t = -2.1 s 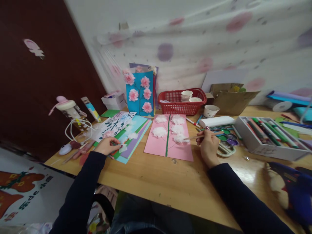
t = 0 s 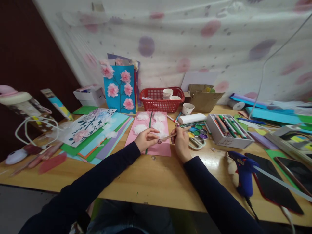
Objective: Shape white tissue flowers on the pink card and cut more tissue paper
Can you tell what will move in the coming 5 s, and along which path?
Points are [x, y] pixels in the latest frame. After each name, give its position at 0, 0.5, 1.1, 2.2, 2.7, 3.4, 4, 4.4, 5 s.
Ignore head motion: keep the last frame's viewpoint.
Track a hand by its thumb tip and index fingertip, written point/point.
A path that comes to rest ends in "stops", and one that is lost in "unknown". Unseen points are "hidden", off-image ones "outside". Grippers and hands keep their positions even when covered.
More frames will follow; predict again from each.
left hand: [161, 141]/[158, 134] [160, 144]/[158, 134] [156, 140]/[155, 130] [160, 138]/[163, 128] [160, 138]/[165, 128] [157, 138]/[164, 128] [148, 140]/[154, 138] [96, 127]/[99, 126] [111, 120]/[109, 120]
right hand: [178, 126]/[173, 134] [177, 127]/[173, 134] [182, 125]/[175, 132] [174, 127]/[169, 134] [172, 128]/[169, 134] [171, 127]/[168, 134] [183, 124]/[177, 133] stops

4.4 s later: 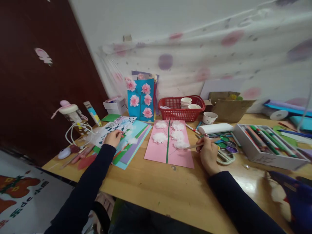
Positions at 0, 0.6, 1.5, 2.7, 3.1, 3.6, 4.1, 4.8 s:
wooden craft stick: [196, 146] [195, 145] [191, 147] [195, 145] [198, 147] [191, 146] [192, 144] [205, 142]
small white tissue piece: [128, 129] [131, 128] [178, 152] [181, 147] [186, 150] [185, 148] hidden hidden
left hand: [120, 133]/[123, 132] [133, 127]/[131, 128] [177, 155]/[176, 146] [179, 149]/[178, 133] [182, 149]/[190, 134] [182, 147]/[190, 135] [169, 147]/[176, 136] [132, 127]/[134, 125]
right hand: [205, 136]/[198, 144] [204, 136]/[197, 144] [199, 136]/[192, 145] [208, 136]/[198, 144] [204, 138]/[196, 147] [194, 139]/[192, 147] [191, 138]/[188, 145] [215, 133]/[204, 141]

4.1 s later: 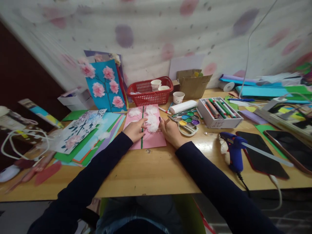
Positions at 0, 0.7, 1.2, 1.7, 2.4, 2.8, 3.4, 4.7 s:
wooden craft stick: [162, 125] [173, 121] [171, 122] [171, 123] [168, 123] [168, 123] [164, 126] [160, 130]
small white tissue piece: [104, 135] [104, 135] [104, 135] [102, 135] [101, 133] [96, 132] [145, 134] [126, 134]
left hand: [143, 133]/[148, 121] [97, 121]/[99, 118] [98, 137]/[97, 138] [98, 136]/[96, 137] [97, 133]/[98, 126] [98, 128]/[97, 128] [144, 130]/[146, 130] [127, 132]/[125, 130]
right hand: [160, 119]/[159, 127] [179, 111]/[172, 120] [178, 112]/[171, 121] [177, 113]/[171, 122] [176, 112]/[170, 122] [176, 112]/[170, 122] [174, 113]/[169, 123] [166, 117]/[162, 128]

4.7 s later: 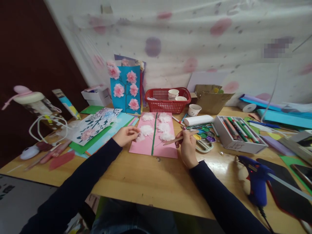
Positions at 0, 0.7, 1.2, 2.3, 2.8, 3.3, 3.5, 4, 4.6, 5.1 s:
wooden craft stick: [175, 140] [174, 140] [173, 144] [174, 140] [178, 138] [178, 136] [180, 135] [178, 137] stops
small white tissue piece: [140, 137] [152, 140] [162, 147] [163, 143] [165, 139] [171, 137] stops
left hand: [142, 136]/[140, 133] [152, 137]/[150, 136] [164, 149]/[166, 146] [165, 144]/[165, 137] [163, 139]/[164, 137] [170, 141]/[173, 135] [169, 140]/[171, 134] stops
right hand: [184, 129]/[178, 138] [183, 129]/[176, 138] [179, 129]/[174, 141] [182, 129]/[176, 138] [187, 127]/[181, 137] [185, 126]/[178, 134] [191, 125]/[182, 133] [184, 127]/[178, 134] [183, 127]/[178, 135] [178, 127]/[175, 134]

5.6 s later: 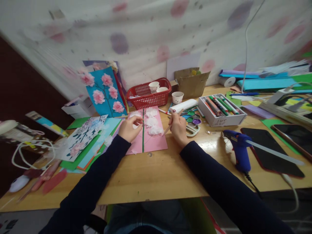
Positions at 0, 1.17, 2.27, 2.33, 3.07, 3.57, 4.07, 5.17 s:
wooden craft stick: [168, 127] [167, 128] [158, 130] [158, 130] [158, 131] [162, 128] [160, 131] [163, 129]
small white tissue piece: hidden [105, 136] [150, 138] [150, 138] [150, 136] [152, 135] [152, 138] [150, 136]
left hand: [141, 126]/[143, 121] [106, 135]/[103, 136] [150, 140]/[150, 133] [150, 139]/[151, 133] [151, 139]/[150, 132] [150, 135]/[149, 132] [151, 138]/[149, 136] [150, 137]/[149, 134]
right hand: [175, 112]/[171, 124] [168, 116]/[169, 124] [161, 117]/[160, 127] [161, 117]/[160, 127] [162, 117]/[160, 127] [164, 116]/[163, 126] [162, 117]/[161, 128] [170, 114]/[167, 124]

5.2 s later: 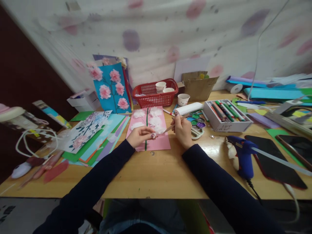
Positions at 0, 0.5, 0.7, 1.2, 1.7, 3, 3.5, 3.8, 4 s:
wooden craft stick: [168, 129] [169, 127] [170, 126] [170, 129] [168, 129] [158, 135] [179, 121] [180, 120] [182, 119]
small white tissue piece: [155, 135] [162, 132] [165, 130] [165, 132] [164, 131] hidden hidden hidden hidden
left hand: [155, 136]/[153, 133] [163, 133]/[162, 131] [162, 134]/[163, 133] [161, 132]/[162, 131] [162, 132]/[163, 130] [152, 146]/[154, 150] [130, 152]/[128, 164] [104, 138]/[106, 145] [83, 132]/[86, 128]
right hand: [176, 115]/[172, 125] [174, 116]/[171, 125] [174, 116]/[170, 125] [174, 117]/[171, 126] [169, 119]/[167, 126] [161, 120]/[160, 131] [182, 106]/[182, 117] [182, 107]/[184, 115] [186, 108]/[188, 116]

